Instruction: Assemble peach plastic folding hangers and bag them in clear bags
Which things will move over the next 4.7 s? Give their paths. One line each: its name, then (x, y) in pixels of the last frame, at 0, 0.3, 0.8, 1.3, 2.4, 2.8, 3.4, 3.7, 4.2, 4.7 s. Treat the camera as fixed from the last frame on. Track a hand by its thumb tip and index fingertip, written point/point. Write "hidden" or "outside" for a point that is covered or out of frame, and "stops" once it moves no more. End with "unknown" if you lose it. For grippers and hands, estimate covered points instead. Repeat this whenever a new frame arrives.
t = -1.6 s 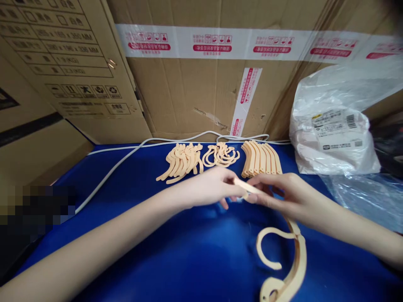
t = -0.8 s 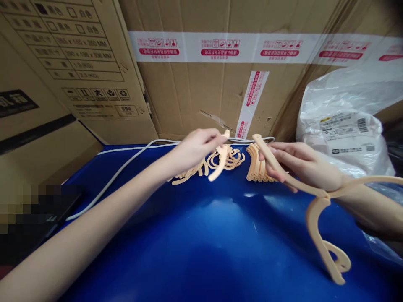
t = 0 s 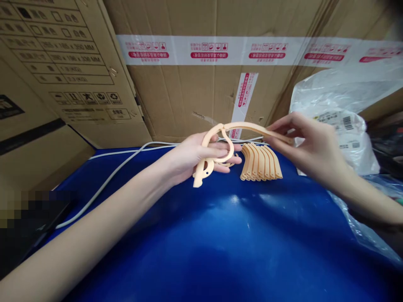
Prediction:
peach hanger hook: (228, 151) (235, 169) hidden hidden (225, 173) (238, 171) (168, 163) (159, 168) (155, 161) (229, 153)
peach curved hanger arm: (258, 129) (256, 143) (280, 151) (273, 161) hidden hidden hidden hidden hidden hidden
peach curved hanger arm: (204, 151) (209, 171) (214, 165) (208, 185) (259, 151) (271, 160) (284, 150) (286, 145) stops
peach notched hanger end piece: (207, 169) (213, 184) hidden hidden (261, 170) (334, 212) (335, 207) (297, 210) (303, 211) (308, 217)
left hand: (236, 155)/(241, 143) (244, 164)/(250, 164) (236, 154)/(225, 168) (238, 155)/(225, 173) (235, 145)/(231, 165) (236, 153)/(229, 161) (171, 163)/(162, 164) (172, 152)/(163, 152) (156, 160)/(150, 160) (236, 152)/(228, 155)
right hand: (265, 139)/(267, 134) (259, 148)/(249, 141) (268, 143)/(270, 148) (262, 148)/(263, 147) (255, 153)/(251, 153) (263, 149)/(260, 161) (271, 133)/(258, 136) (282, 127)/(275, 125) stops

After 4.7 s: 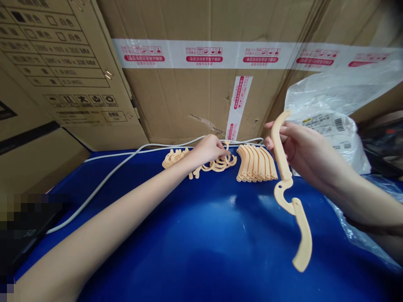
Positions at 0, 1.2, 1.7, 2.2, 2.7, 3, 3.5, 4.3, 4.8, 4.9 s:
peach curved hanger arm: (279, 147) (242, 163) (269, 136) (271, 154) (269, 161) (270, 162) hidden hidden hidden hidden
peach notched hanger end piece: (299, 218) (218, 172) (185, 147) (175, 162) (174, 167) (174, 168) hidden hidden hidden hidden
left hand: (232, 153)/(224, 157) (223, 159)/(225, 172) (192, 143)/(192, 153) (179, 155)/(176, 155) (180, 156)/(173, 159) (188, 150)/(177, 156) (219, 181)/(216, 185) (224, 220)/(221, 193) stops
right hand: (274, 128)/(266, 128) (248, 168)/(238, 166) (264, 138)/(263, 139) (271, 153)/(270, 154) (267, 159)/(266, 160) (262, 160)/(259, 155) (243, 184)/(234, 170) (230, 226)/(220, 197) stops

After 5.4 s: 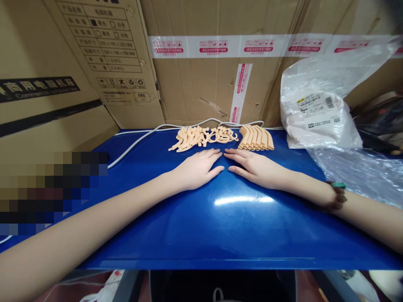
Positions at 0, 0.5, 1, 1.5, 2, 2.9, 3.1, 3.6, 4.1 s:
peach hanger hook: hidden hidden hidden hidden hidden (222, 124) (221, 122) (224, 115) (219, 129)
right hand: (229, 169)/(222, 155) (229, 169)/(223, 155) (228, 167)/(223, 154) (217, 135)/(217, 130) (219, 136)/(219, 133) (226, 129)/(220, 127) (224, 127)/(219, 125) (223, 120)/(221, 117) (219, 135)/(216, 132)

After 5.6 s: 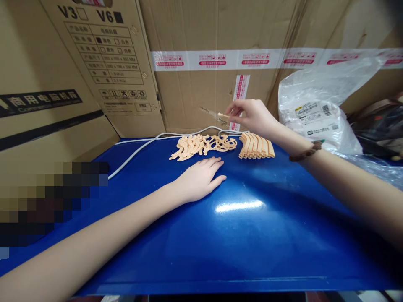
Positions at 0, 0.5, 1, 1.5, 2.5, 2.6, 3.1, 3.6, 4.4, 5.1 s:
peach hanger hook: (225, 117) (228, 170) (231, 178) (232, 179) (239, 180) (239, 180) (238, 180) (238, 180) (239, 180) (237, 173)
peach curved hanger arm: hidden hidden hidden hidden hidden hidden hidden hidden (268, 142) (249, 162)
left hand: (225, 177)/(223, 162) (213, 162)/(215, 143) (222, 172)/(229, 169) (223, 174)/(228, 171) (231, 180)/(234, 174) (232, 181)/(234, 174) (232, 181)/(233, 173) (231, 181)/(233, 173) (231, 181)/(233, 173) (219, 155)/(223, 149)
right hand: (229, 119)/(226, 117) (235, 177)/(237, 178) (241, 185)/(245, 186) (239, 186)/(238, 186) (266, 131)/(271, 134) (261, 132)/(271, 132) unknown

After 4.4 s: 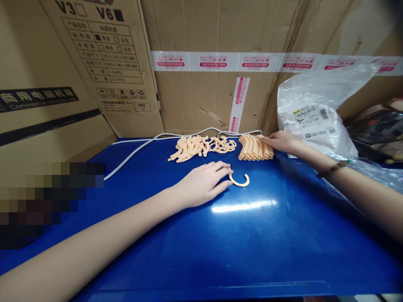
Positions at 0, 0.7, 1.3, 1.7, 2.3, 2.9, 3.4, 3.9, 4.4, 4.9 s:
peach hanger hook: (239, 182) (237, 175) (237, 175) (238, 175) (246, 179) (249, 151) (248, 150) (242, 155) (245, 156) (249, 158)
peach curved hanger arm: hidden (253, 163) (239, 182) (250, 192) (254, 197) (261, 196) stops
peach curved hanger arm: (267, 144) (250, 164) (237, 187) (246, 196) (251, 201) (253, 199) (244, 192) (214, 165) (211, 182) (208, 176)
left hand: (232, 183)/(234, 175) (220, 157)/(224, 150) (225, 186)/(223, 184) (224, 188)/(224, 186) (227, 190)/(227, 188) (231, 191)/(228, 190) (236, 168)/(232, 172) (224, 161)/(219, 175) (235, 188)/(219, 188) (227, 176)/(214, 183)
right hand: (260, 140)/(265, 145) (244, 160)/(246, 159) (237, 189)/(241, 184) (246, 172)/(232, 170) (246, 173)/(238, 171) (243, 163)/(246, 165) (245, 163)/(247, 167) (242, 166)/(241, 170) (243, 165)/(244, 166) (244, 165)/(244, 165)

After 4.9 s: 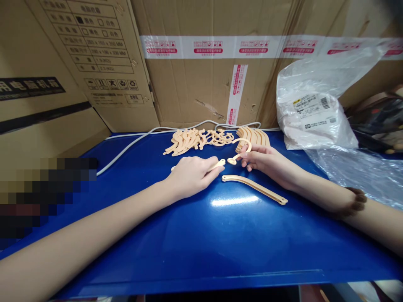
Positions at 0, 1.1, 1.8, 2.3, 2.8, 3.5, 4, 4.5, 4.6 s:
peach hanger hook: (245, 148) (243, 149) (242, 152) (243, 153) (238, 164) (244, 150) (243, 151) (245, 153) (246, 153)
left hand: (222, 168)/(209, 175) (226, 172)/(221, 176) (224, 175)/(224, 174) (223, 177)/(226, 176) (219, 159)/(217, 163) (224, 169)/(220, 173) (227, 172)/(225, 173) (227, 173)/(224, 170) (227, 173)/(223, 169)
right hand: (239, 156)/(240, 156) (238, 158)/(234, 146) (240, 161)/(237, 144) (239, 162)/(238, 144) (234, 174)/(228, 154) (240, 159)/(236, 141) (241, 160)/(237, 143) (240, 160)/(239, 142) (240, 159)/(239, 141)

